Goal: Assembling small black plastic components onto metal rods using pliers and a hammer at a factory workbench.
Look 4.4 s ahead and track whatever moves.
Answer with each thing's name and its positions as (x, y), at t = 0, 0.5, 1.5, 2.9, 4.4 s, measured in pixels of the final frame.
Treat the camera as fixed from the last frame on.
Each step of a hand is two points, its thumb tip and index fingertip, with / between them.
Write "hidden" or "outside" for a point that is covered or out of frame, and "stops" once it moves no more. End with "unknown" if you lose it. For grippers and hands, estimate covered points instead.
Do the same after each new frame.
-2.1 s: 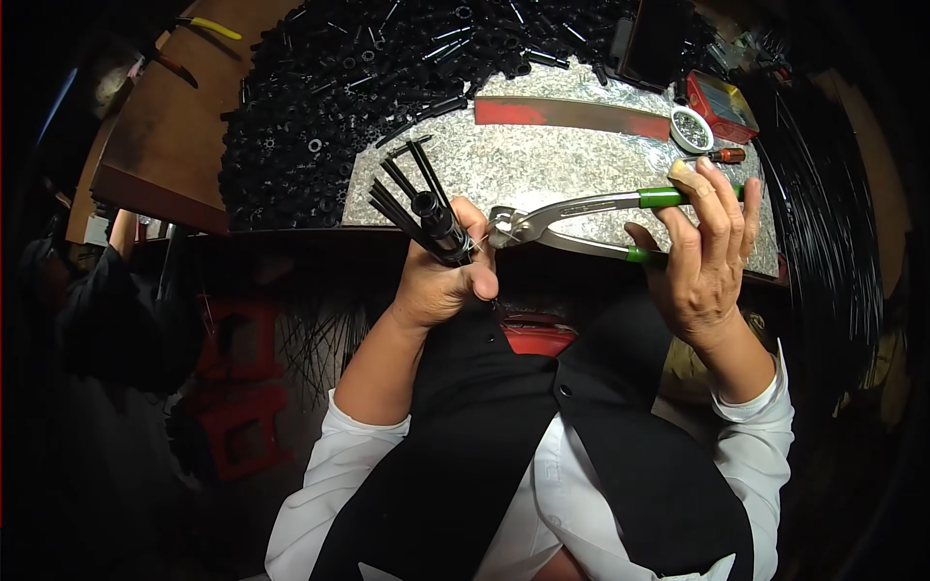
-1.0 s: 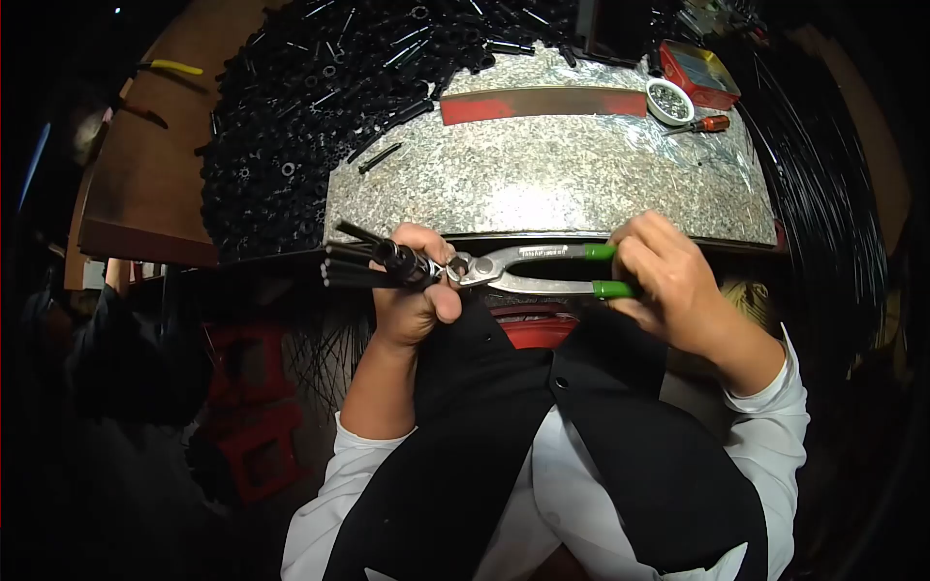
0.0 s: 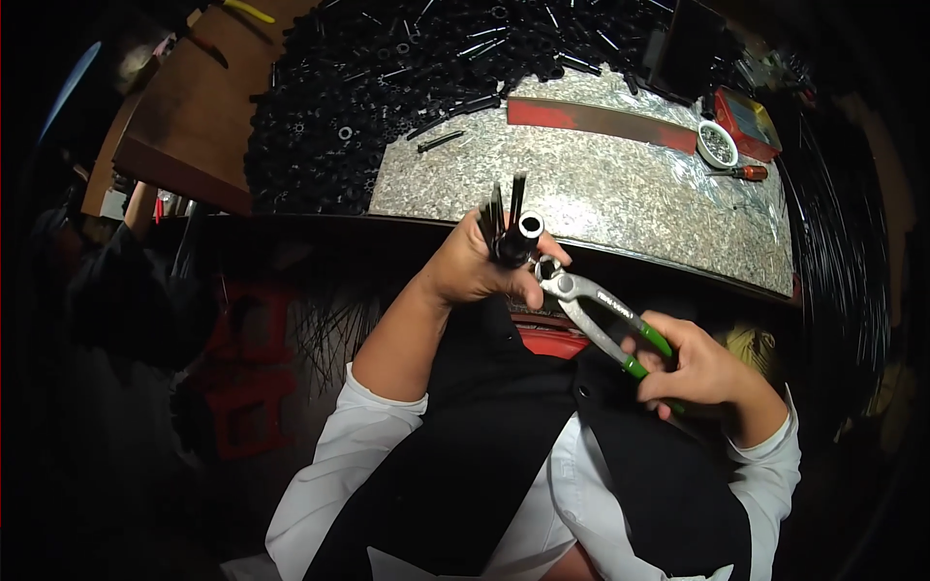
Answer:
green-handled pincer pliers: (599, 315) (611, 312) (582, 265) (690, 105) (663, 246)
bundle of black metal umbrella ribs: (509, 240) (525, 234) (493, 223) (468, 232) (560, 244)
left hand: (528, 310)/(554, 256) (553, 307)/(567, 256) (554, 266)/(540, 234) (539, 263)/(518, 209) (604, 305)/(576, 218)
right hand: (636, 383)/(639, 349) (648, 352)/(641, 357) (594, 298)/(608, 286) (715, 137)/(715, 122) (587, 266)/(584, 261)

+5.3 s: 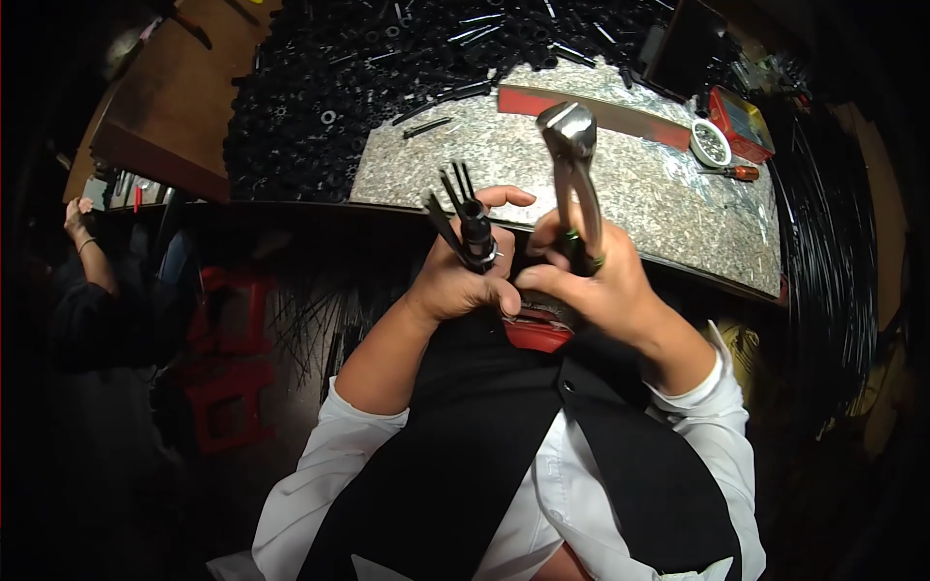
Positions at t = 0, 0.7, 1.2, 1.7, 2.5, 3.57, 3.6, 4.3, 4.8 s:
green-handled pincer pliers: (577, 196) (553, 270) (561, 270) (564, 270) (554, 266) (697, 202) stops
bundle of black metal umbrella ribs: (471, 240) (438, 226) (457, 232) (453, 231) (451, 221) (700, 288) (681, 281) (572, 253) (597, 201)
left hand: (512, 313)/(526, 207) (489, 298)/(513, 238) (517, 304)/(522, 238) (517, 290)/(519, 233) (509, 259)/(516, 210) (585, 361)/(610, 364) (592, 354)/(606, 338) (595, 126)/(591, 105) (611, 102)/(606, 94)
right hand: (530, 282)/(546, 246) (603, 289)/(570, 231) (611, 278)/(578, 229) (618, 287)/(585, 225) (606, 298)/(580, 227) (744, 280)/(739, 278) (684, 278)/(687, 275) (549, 317)/(548, 274) (599, 161)/(599, 164)

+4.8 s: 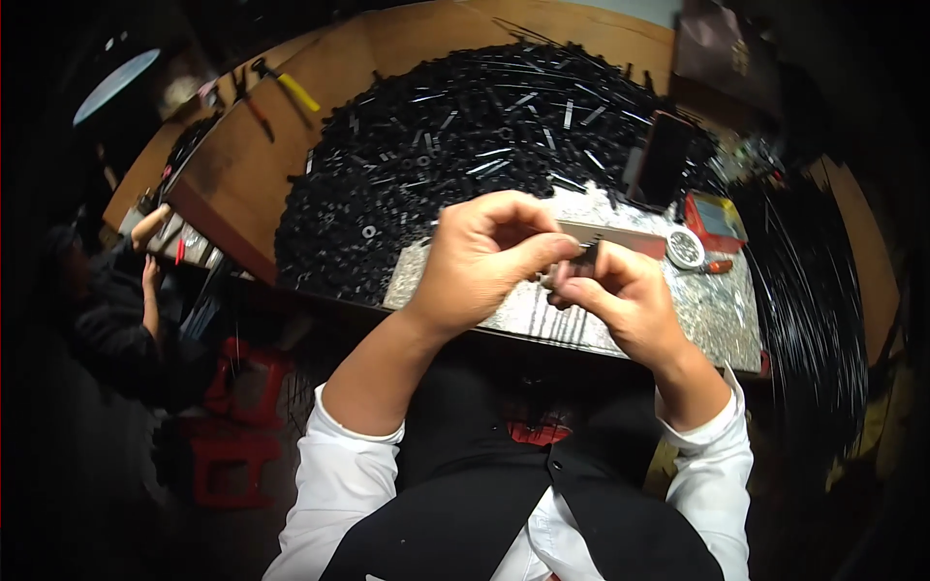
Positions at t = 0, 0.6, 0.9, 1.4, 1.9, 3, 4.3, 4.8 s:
bundle of black metal umbrella ribs: (564, 312) (570, 321) (575, 321) (560, 325) (558, 322) (561, 318) (532, 318) (478, 300)
small black plastic notched cap: hidden hidden hidden (522, 209) (547, 224) (559, 241) (573, 245) (489, 268)
left hand: (568, 244)/(566, 238) (407, 213)/(402, 211) (416, 243)/(410, 239) (515, 221)/(524, 191) (534, 245)/(547, 203) (535, 247)/(553, 226) (568, 256)/(580, 231) (504, 271)/(491, 256)
right hand: (568, 283)/(570, 285) (588, 258)/(593, 255) (590, 256)/(597, 256) (564, 274)/(562, 265) (557, 275)/(554, 265) (561, 278)/(531, 272) (560, 287)/(567, 273) (577, 328)/(587, 280)

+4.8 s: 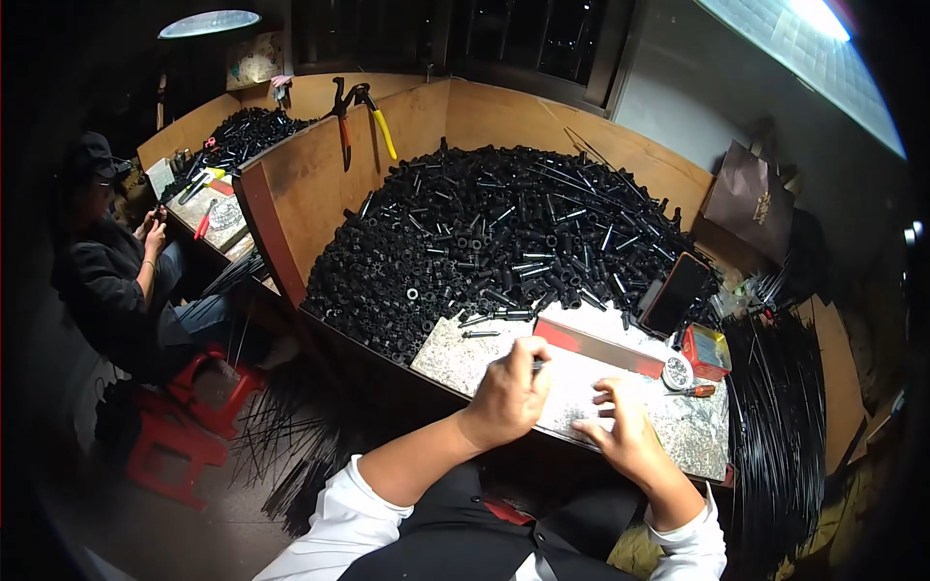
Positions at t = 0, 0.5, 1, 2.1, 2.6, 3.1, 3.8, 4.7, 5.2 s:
green-handled pincer pliers: hidden (638, 417) (621, 406) (566, 446) (553, 472) (557, 479) (556, 469) (680, 350) (668, 341)
bundle of black metal umbrella ribs: (520, 389) (493, 447) (504, 407) (507, 425) (509, 432) (520, 442) (519, 440) (513, 448) (512, 446)
small black plastic notched cap: (536, 365) (504, 385) (508, 395) (503, 418) (503, 425) (517, 434) (516, 433) (514, 441) (513, 440)
left hand: (547, 369)/(542, 356) (520, 386)/(513, 384) (527, 400)/(514, 397) (540, 451)/(522, 415) (535, 471)/(525, 435) (540, 486)/(538, 444) (542, 474)/(539, 432) (550, 484)/(538, 414) (550, 482)/(535, 409)
right hand: (584, 428)/(603, 389) (637, 450)/(654, 441) (632, 437)/(649, 435) (610, 461)/(614, 453) (576, 506)/(587, 474) (583, 516)/(581, 476) (573, 495)/(572, 472) (687, 374)/(693, 365) (680, 366)/(682, 360)

